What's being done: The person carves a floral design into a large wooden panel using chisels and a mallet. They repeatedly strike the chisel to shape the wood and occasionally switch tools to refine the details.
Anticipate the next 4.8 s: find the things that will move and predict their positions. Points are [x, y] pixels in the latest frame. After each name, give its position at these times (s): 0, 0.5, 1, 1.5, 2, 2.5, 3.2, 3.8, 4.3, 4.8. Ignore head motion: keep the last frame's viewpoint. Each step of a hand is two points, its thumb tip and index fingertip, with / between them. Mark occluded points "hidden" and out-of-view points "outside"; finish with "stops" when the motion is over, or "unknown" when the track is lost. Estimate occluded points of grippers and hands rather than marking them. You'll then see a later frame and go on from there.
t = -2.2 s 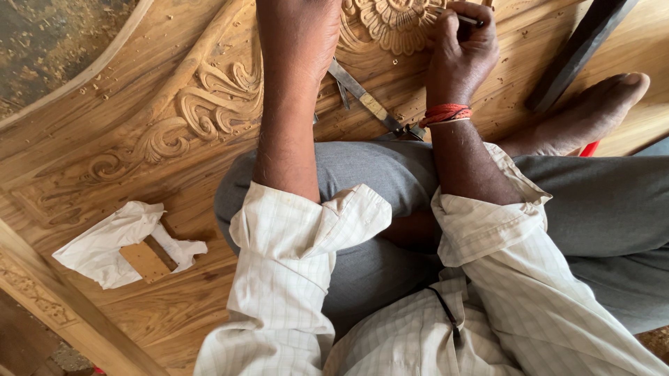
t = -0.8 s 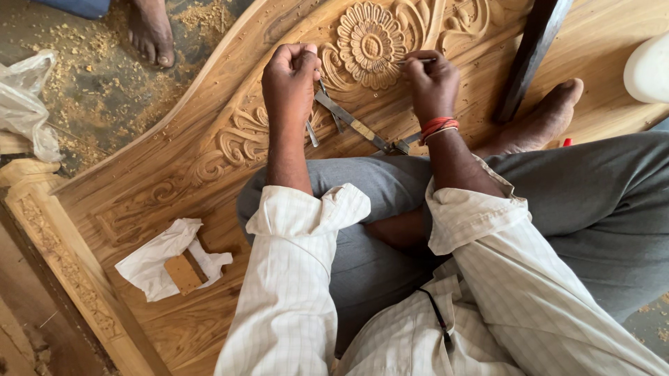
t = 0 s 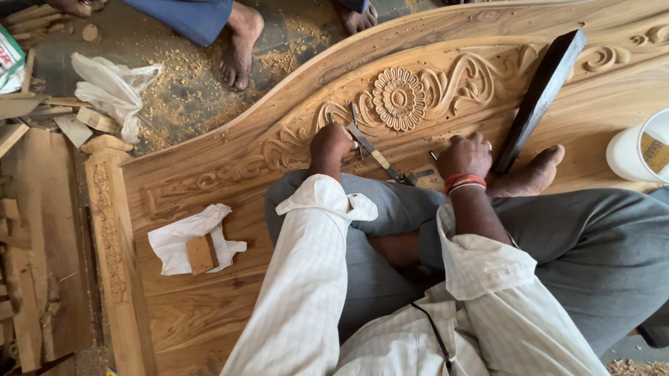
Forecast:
dark wooden mallet bar: [539, 100] [539, 100] [539, 100] [536, 97] [516, 82] [486, 61] [482, 53] [489, 56] [481, 58] [482, 67]
silver steel carving chisel: [331, 118] [344, 135] [357, 96] [449, 48] [472, 43] [494, 45] [482, 49] [475, 49] [469, 49] [477, 53]
thin small pointed chisel: [459, 123] [469, 134] stops
left hand: [355, 146]/[349, 141] [339, 134]/[328, 135] [351, 112]/[346, 115] [408, 83]/[406, 80] [415, 83]/[414, 80] [423, 83]/[420, 79] [420, 86]/[414, 83] [417, 91]/[409, 89] [413, 82]/[412, 81] [418, 87]/[417, 83]
right hand: [451, 151]/[453, 143] [404, 169]/[411, 165] [432, 145]/[432, 147] [513, 114]/[538, 110] unknown

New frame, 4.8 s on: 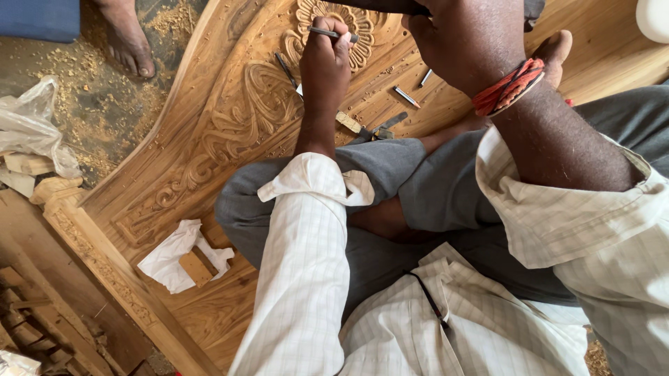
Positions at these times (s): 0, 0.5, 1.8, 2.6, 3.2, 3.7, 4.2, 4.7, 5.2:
dark wooden mallet bar: [387, 4] [368, 23] [377, 3] [382, 10] [386, 16] [468, 26] outside [430, 14] [430, 14]
silver steel carving chisel: [332, 34] hidden [341, 26] [336, 23] [297, 45] [269, 59] [277, 131] [250, 115] [250, 115]
left hand: [345, 33]/[341, 28] [352, 33]/[344, 33] [355, 27]/[352, 29] [346, 26]/[349, 18] [356, 29]/[349, 28] [287, 60]/[273, 55] [273, 95]/[259, 96] [304, 89]/[298, 93] [333, 127]/[337, 120]
right hand: [416, 11]/[414, 4] [389, 20]/[361, 8] [411, 8]/outside unknown

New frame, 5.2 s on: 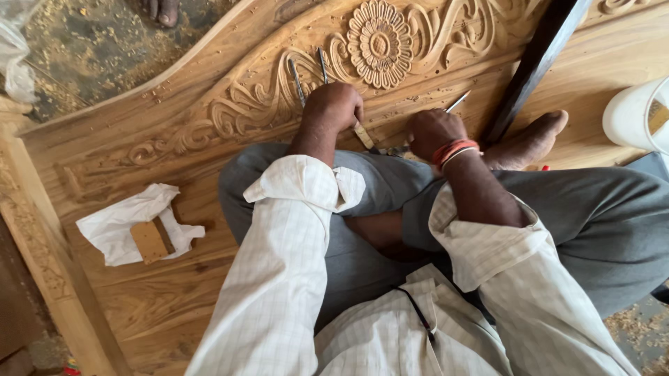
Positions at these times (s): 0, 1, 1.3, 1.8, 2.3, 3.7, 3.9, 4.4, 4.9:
flat grey metal file: hidden hidden [436, 95] [489, 60] [440, 65] [433, 61] [432, 60] [435, 58] [437, 71]
small stubby metal bit: hidden hidden [447, 105] [429, 63] hidden [438, 85] [438, 85] [437, 83] hidden
left hand: [353, 126]/[360, 120] [351, 113]/[352, 116] [366, 101]/[363, 105] [421, 67]/[439, 87] [460, 119]/[456, 122] [424, 60]/[437, 67] [420, 60]/[434, 65] [422, 61]/[436, 66] [426, 67]/[436, 76]
right hand: [412, 134]/[413, 131] [408, 149]/[409, 144] [458, 105]/[450, 92] [490, 70]/[478, 49] [432, 64]/[433, 50] [432, 59]/[429, 47] [435, 58]/[428, 45] [435, 55]/[434, 46] [434, 70]/[435, 60]

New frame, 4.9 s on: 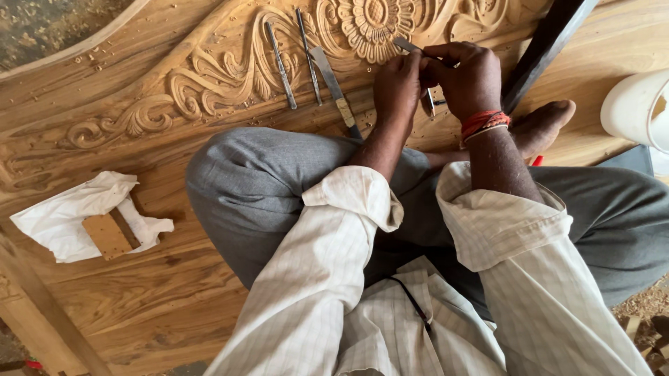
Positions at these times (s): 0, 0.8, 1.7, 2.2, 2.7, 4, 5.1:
flat grey metal file: [423, 53] [417, 49] [418, 49] [409, 46] [407, 43] [429, 41] [475, 38]
left hand: [414, 52]/[424, 64] [416, 52]/[428, 63] [414, 51]/[428, 61] [410, 51]/[422, 61] [408, 52]/[420, 63] [419, 46]/[429, 57] [331, 34]/[339, 34]
right hand: [425, 60]/[427, 48] [427, 59]/[429, 50] [427, 56]/[426, 49] [422, 59]/[422, 53] [421, 66]/[418, 52] [430, 48]/[433, 33] [478, 54]/[479, 36]

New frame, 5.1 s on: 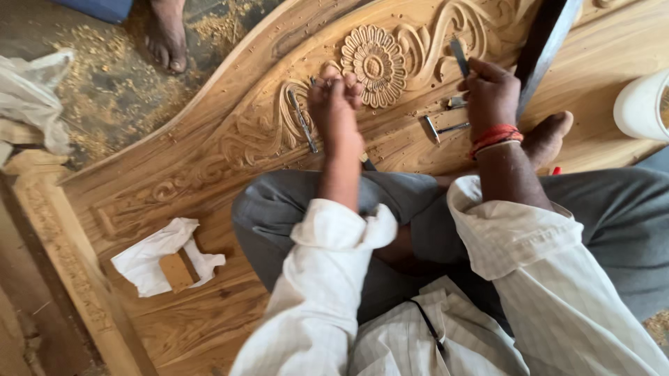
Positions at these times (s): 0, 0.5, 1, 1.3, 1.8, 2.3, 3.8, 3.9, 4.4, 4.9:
dark wooden mallet bar: [544, 47] [544, 47] [544, 47] [544, 47] [544, 47] [554, 45] hidden [468, 53] [463, 53] [457, 60]
silver steel carving chisel: [302, 120] [302, 120] [302, 120] [302, 120] [295, 85] [300, 106] [398, 50] [399, 51] [403, 51] [399, 60]
flat grey metal file: [461, 60] [420, 93] [421, 94] [411, 97] [410, 131] [423, 142] stops
left hand: [338, 73]/[344, 72] [345, 86]/[347, 78] [325, 64]/[328, 59] [379, 108]/[387, 96] [323, 103]/[308, 106] [307, 113]/[291, 122] [406, 61]/[400, 56] [407, 62]/[401, 57] [412, 63]/[405, 57] [405, 62]/[397, 50]
right hand: [469, 72]/[468, 58] [424, 99]/[427, 101] [421, 101]/[423, 104] [415, 110]/[412, 114] [431, 122]/[437, 125] [500, 85]/[521, 70] unknown

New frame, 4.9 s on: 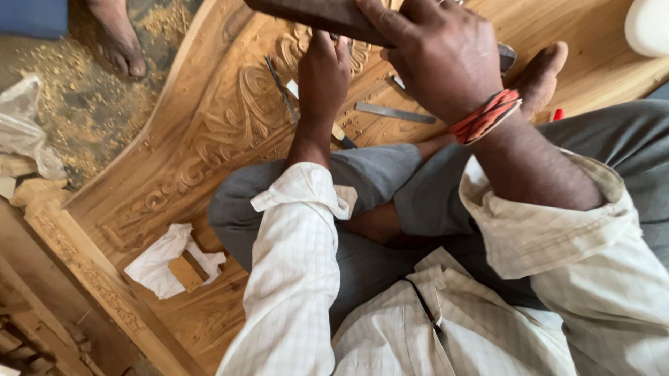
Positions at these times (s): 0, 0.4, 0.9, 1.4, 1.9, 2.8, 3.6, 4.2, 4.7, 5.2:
dark wooden mallet bar: [371, 21] [368, 21] [367, 24] [401, 23] [371, 30] [391, 30] [362, 41] [365, 32] [370, 29] [410, 15]
left hand: [344, 36]/[332, 26] [339, 34]/[331, 29] [346, 39]/[335, 31] [335, 36]/[331, 32] [346, 38]/[340, 33] [338, 40]/[333, 34] [343, 39]/[333, 39] [342, 43]/[332, 40] [345, 37]/[336, 36] [335, 35]/[334, 31]
right hand: [390, 50]/[370, 2] [387, 51]/outside [395, 52]/[372, 5] [405, 41]/[418, 17] [390, 49]/[392, 17] [403, 47]/[416, 27] [389, 56]/[385, 18] [394, 56]/[380, 11] [395, 52]/[377, 10] [412, 38]/[435, 24]

